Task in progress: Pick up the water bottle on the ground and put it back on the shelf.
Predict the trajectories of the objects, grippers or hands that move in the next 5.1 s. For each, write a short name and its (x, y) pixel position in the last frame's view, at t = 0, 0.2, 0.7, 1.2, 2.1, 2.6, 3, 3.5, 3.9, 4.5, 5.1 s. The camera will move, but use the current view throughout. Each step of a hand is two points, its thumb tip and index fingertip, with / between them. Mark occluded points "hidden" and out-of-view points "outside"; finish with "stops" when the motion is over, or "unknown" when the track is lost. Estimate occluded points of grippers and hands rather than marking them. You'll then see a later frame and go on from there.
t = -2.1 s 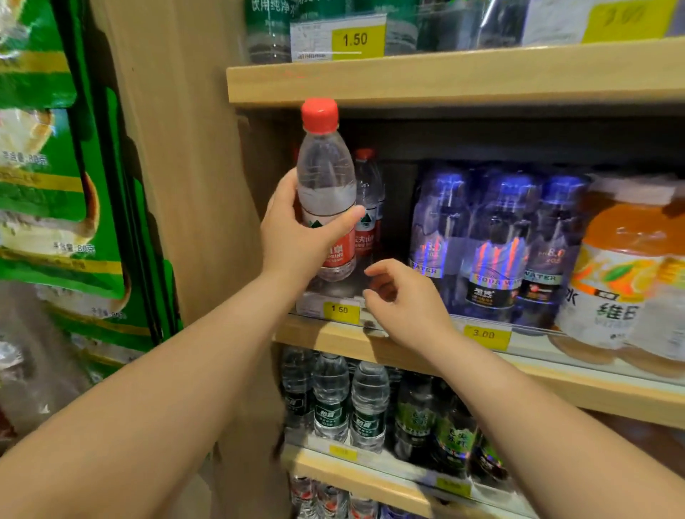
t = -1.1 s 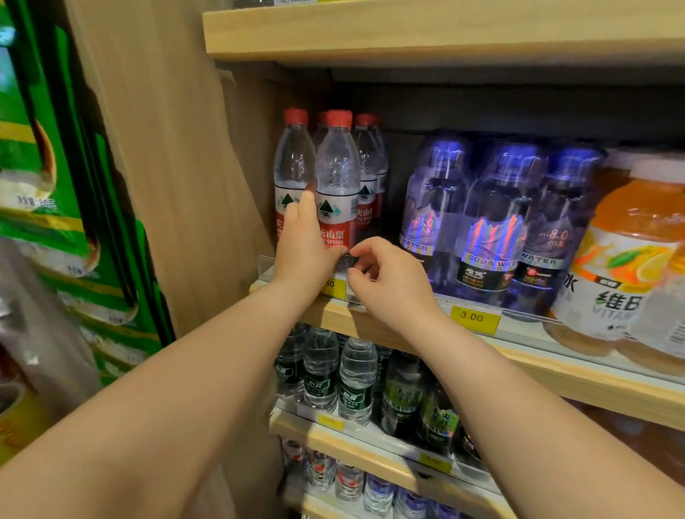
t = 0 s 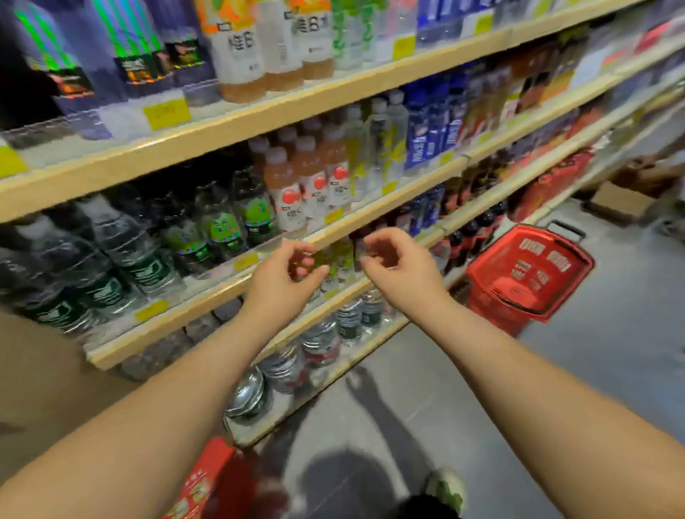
left hand: (326, 269)/(319, 253) (469, 286)/(467, 275) outside outside outside outside outside outside outside outside outside
right hand: (361, 258)/(362, 243) (525, 288)/(527, 274) outside outside outside outside outside outside outside outside outside

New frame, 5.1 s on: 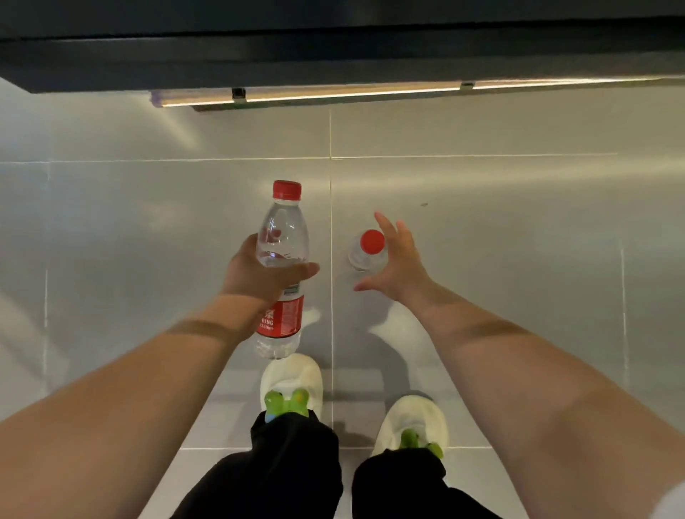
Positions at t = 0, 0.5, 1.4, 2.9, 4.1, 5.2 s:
red-capped clear water bottle: (367, 250) (439, 238) hidden hidden hidden hidden
left hand: (316, 266)/(285, 240) (351, 271)/(288, 216) unknown
right hand: (348, 286)/(374, 217) (416, 273)/(448, 206) unknown

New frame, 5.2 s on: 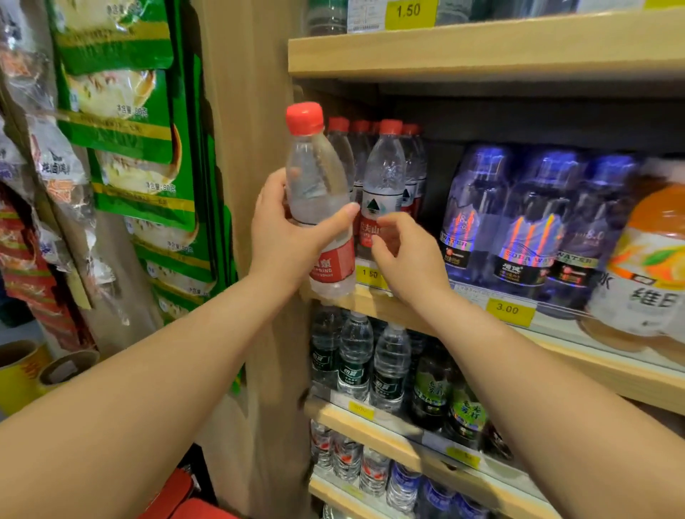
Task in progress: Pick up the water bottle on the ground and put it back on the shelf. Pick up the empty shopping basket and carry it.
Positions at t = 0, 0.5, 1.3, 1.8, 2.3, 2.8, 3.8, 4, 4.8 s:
red-capped clear water bottle: (320, 203) (374, 168) (383, 193) (378, 196) (375, 242) hidden hidden hidden hidden
left hand: (353, 206)/(314, 174) (403, 173)/(364, 137) (395, 215)/(350, 168) (391, 242)/(356, 198) outside unknown
right hand: (374, 236)/(376, 219) (393, 252)/(393, 239) (401, 253)/(398, 236) (412, 267)/(411, 251) outside unknown

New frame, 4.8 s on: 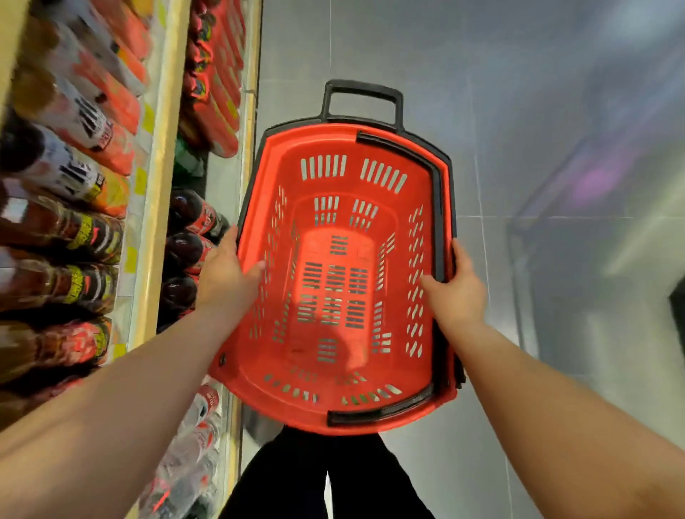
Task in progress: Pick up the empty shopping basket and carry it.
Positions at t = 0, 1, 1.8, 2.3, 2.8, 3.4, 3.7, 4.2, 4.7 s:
red plastic shopping basket: (338, 276) outside outside outside outside hidden outside outside outside
left hand: (262, 259)/(231, 221) (666, 469)/outside outside unknown
right hand: (422, 274)/(455, 238) outside outside unknown

